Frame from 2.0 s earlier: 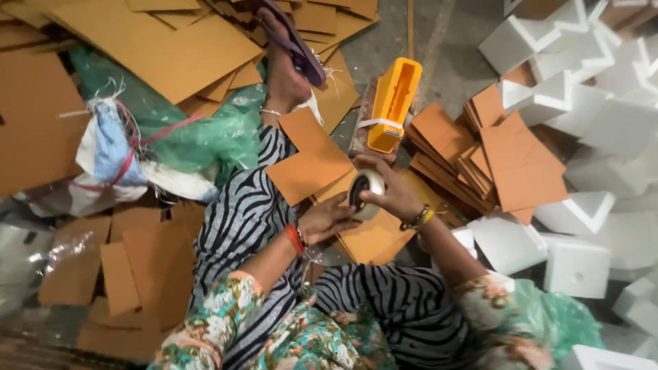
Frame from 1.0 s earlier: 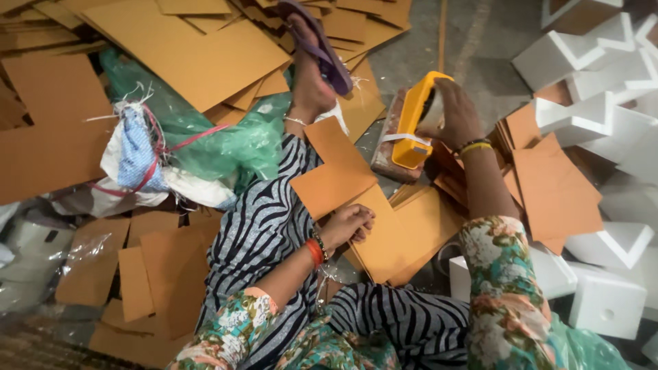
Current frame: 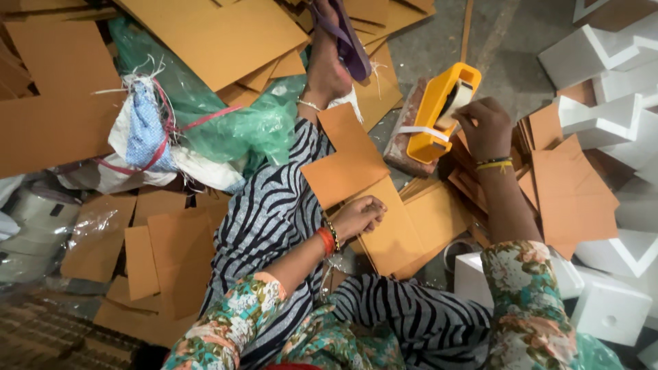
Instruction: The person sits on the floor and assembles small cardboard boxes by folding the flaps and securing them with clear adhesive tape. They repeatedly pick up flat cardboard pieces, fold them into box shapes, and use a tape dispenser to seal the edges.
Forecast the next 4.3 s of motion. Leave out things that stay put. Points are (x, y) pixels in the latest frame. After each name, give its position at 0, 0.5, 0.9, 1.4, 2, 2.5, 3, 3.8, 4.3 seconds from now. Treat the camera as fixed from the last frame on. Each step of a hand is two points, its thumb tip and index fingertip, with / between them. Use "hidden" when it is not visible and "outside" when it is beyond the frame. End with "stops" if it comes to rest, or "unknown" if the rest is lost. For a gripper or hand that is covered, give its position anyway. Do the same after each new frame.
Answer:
left hand: (380, 210)/(382, 213) (377, 211)/(379, 213) (376, 210)/(375, 213) (359, 204)/(370, 198) (357, 214)/(359, 205) (366, 213)/(372, 213) (325, 184)/(352, 191) (335, 192)/(354, 184) (352, 231)/(388, 206)
right hand: (457, 115)/(461, 111) (431, 180)/(435, 178) (425, 177)/(432, 173) (390, 217)/(390, 211) (375, 227)/(366, 211) (374, 223)/(372, 212) (394, 210)/(391, 204) (356, 243)/(354, 212) (334, 256)/(339, 202)

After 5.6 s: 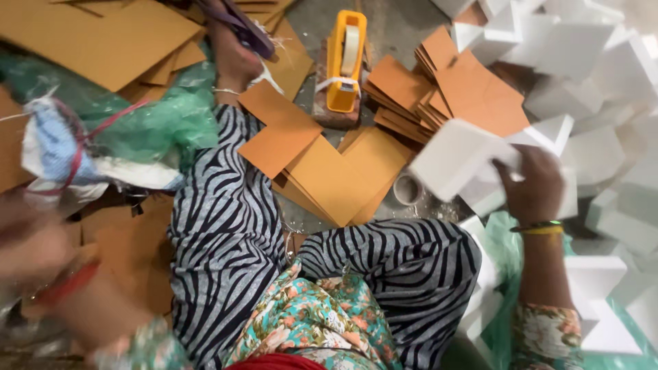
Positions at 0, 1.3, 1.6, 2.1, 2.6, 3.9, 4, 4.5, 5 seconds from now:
white foam corner piece: (461, 159) (355, 171) (359, 178) (361, 178) (324, 196) (331, 167) (330, 166) (314, 153) (320, 147)
orange L-shaped cardboard piece: (281, 129) (281, 129) (281, 129) (344, 92) (338, 156) (326, 191) (325, 189) (318, 178) (321, 173)
yellow-brown L-shaped cardboard piece: (344, 178) (344, 178) (344, 178) (344, 178) (344, 178) (354, 151) (353, 151) (304, 125) hidden
right hand: (489, 164)/(506, 151) (354, 174)/(364, 155) (309, 142)/(313, 120) (349, 117)/(350, 98) (347, 198)/(326, 158) (388, 163)/(394, 158) (381, 163)/(387, 159) (337, 150)/(338, 136) (348, 71)/(351, 77)

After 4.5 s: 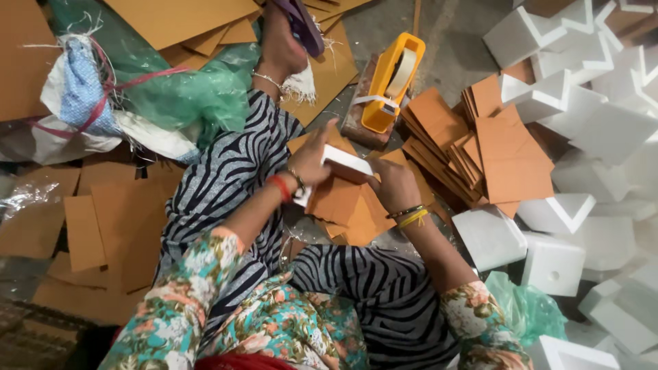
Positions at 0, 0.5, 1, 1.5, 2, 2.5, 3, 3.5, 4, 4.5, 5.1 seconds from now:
white foam corner piece: (339, 170) (344, 163) (347, 160) (348, 159) (348, 186) (337, 146) (352, 149) (351, 147) (352, 149) (347, 171) (355, 137)
orange L-shaped cardboard piece: (336, 195) (336, 187) (337, 185) (337, 183) (338, 201) (336, 172) (339, 178) (337, 177) (336, 178) (334, 191) (335, 170)
yellow-brown L-shaped cardboard piece: (341, 144) hidden hidden hidden hidden (346, 133) hidden hidden hidden (351, 158) hidden
left hand: (328, 163)/(337, 127) (327, 153)/(347, 141) (330, 150)/(351, 142) (330, 149)/(353, 140) (325, 168)/(349, 160) (327, 132)/(327, 117) (351, 149)/(359, 133) (346, 150)/(355, 132) (351, 139)/(357, 128) (325, 155)/(353, 155) (355, 128)/(354, 114)
right hand: (367, 177)/(372, 163) (396, 99)/(397, 105) (356, 169)/(369, 170) (375, 122)/(369, 126) (379, 154)/(371, 154) (372, 168)/(376, 144) (400, 103)/(393, 106) (358, 163)/(372, 176) (380, 121)/(373, 124) (370, 158)/(365, 154) (369, 147)/(373, 128)

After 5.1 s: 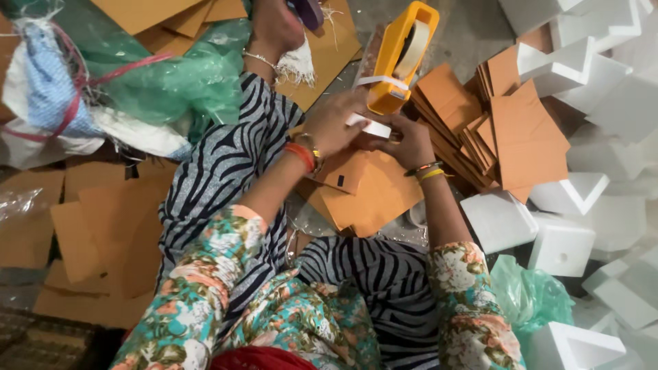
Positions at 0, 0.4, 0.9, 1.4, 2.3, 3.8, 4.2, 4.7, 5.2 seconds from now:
white foam corner piece: (365, 131) (375, 142) (369, 137) (366, 139) (337, 133) (360, 159) (353, 150) (466, 137) hidden
yellow-brown L-shaped cardboard piece: hidden hidden hidden hidden (360, 154) (384, 172) (368, 182) (465, 145) hidden
left hand: (366, 121)/(364, 107) (374, 132)/(375, 126) (366, 128)/(365, 124) (363, 141)/(371, 128) (352, 135)/(330, 97) (382, 157)/(372, 126) (358, 193)/(365, 146) (281, 126)/(297, 114) (310, 142)/(314, 144)
right hand: (379, 140)/(383, 120) (409, 88)/(413, 100) (365, 160)/(387, 155) (389, 126)/(384, 125) (397, 147)/(393, 138) (389, 107)/(390, 115) (381, 146)/(381, 127) (498, 143)/(496, 122) (537, 192)/(556, 172)

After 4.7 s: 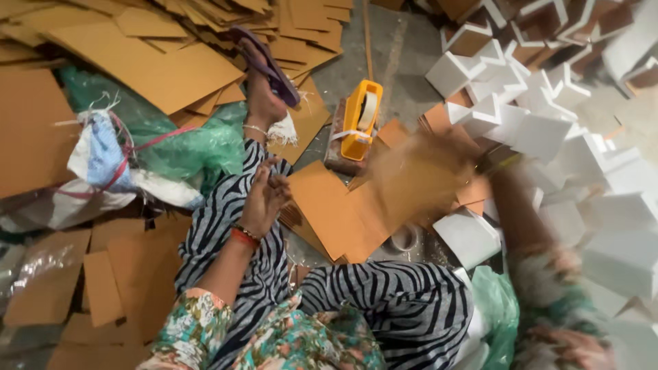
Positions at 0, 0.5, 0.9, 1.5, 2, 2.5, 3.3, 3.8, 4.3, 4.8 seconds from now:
white foam corner piece: (468, 236) (468, 236) (449, 245) (422, 196) (321, 224) (335, 218) (323, 217) (308, 241) (321, 198) (334, 210)
orange L-shaped cardboard piece: (471, 185) (471, 185) (471, 185) (471, 185) (471, 185) (471, 185) (460, 157) (318, 198) (336, 222) (327, 231)
left hand: (266, 174)/(278, 165) (290, 189)/(292, 191) (295, 197)/(294, 196) (302, 199)/(289, 162) (324, 199)/(316, 177) (314, 210)/(325, 183) (303, 209)/(313, 181) (305, 205)/(311, 185) (313, 207)/(320, 187) (321, 208)/(320, 191)
right hand: (440, 179)/(436, 164) (482, 219)/(491, 200) (436, 268)/(453, 243) (457, 226)/(448, 210) (342, 205)/(333, 193) (367, 213)/(385, 204) (482, 188)/(483, 185) (331, 236)/(319, 215) (312, 261)/(311, 227) (309, 266)/(304, 231)

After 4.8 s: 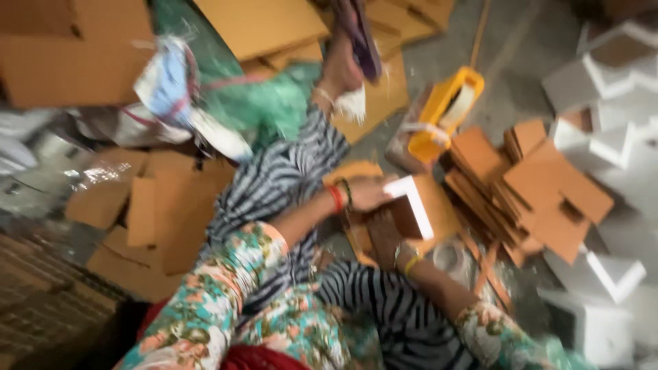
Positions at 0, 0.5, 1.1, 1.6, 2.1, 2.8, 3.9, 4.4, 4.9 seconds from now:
white foam corner piece: (407, 202) (397, 204) (397, 187) (403, 198) (384, 140) (397, 171) (408, 174) (402, 195) (403, 161)
orange L-shaped cardboard piece: (393, 221) (384, 226) (387, 214) (392, 210) (376, 172) (377, 195) (388, 198) (379, 212) (402, 185)
yellow-brown L-shaped cardboard piece: (427, 206) (429, 202) (433, 191) (422, 198) (410, 161) hidden hidden hidden (396, 145)
left hand: (393, 196)/(396, 178) (384, 201)/(393, 178) (375, 193)/(381, 169) (381, 192)/(406, 176) (359, 146)/(369, 116) (374, 169)/(387, 145) (382, 173)/(391, 148) (374, 186)/(395, 168) (372, 154)/(370, 147)
right hand: (365, 251)/(368, 215) (450, 188)/(455, 181) (409, 217)/(420, 205) (426, 203)/(445, 179) (434, 213)/(458, 212) (456, 136)/(447, 140) (435, 153)/(432, 151) (438, 171)/(436, 172) (423, 185)/(437, 169)

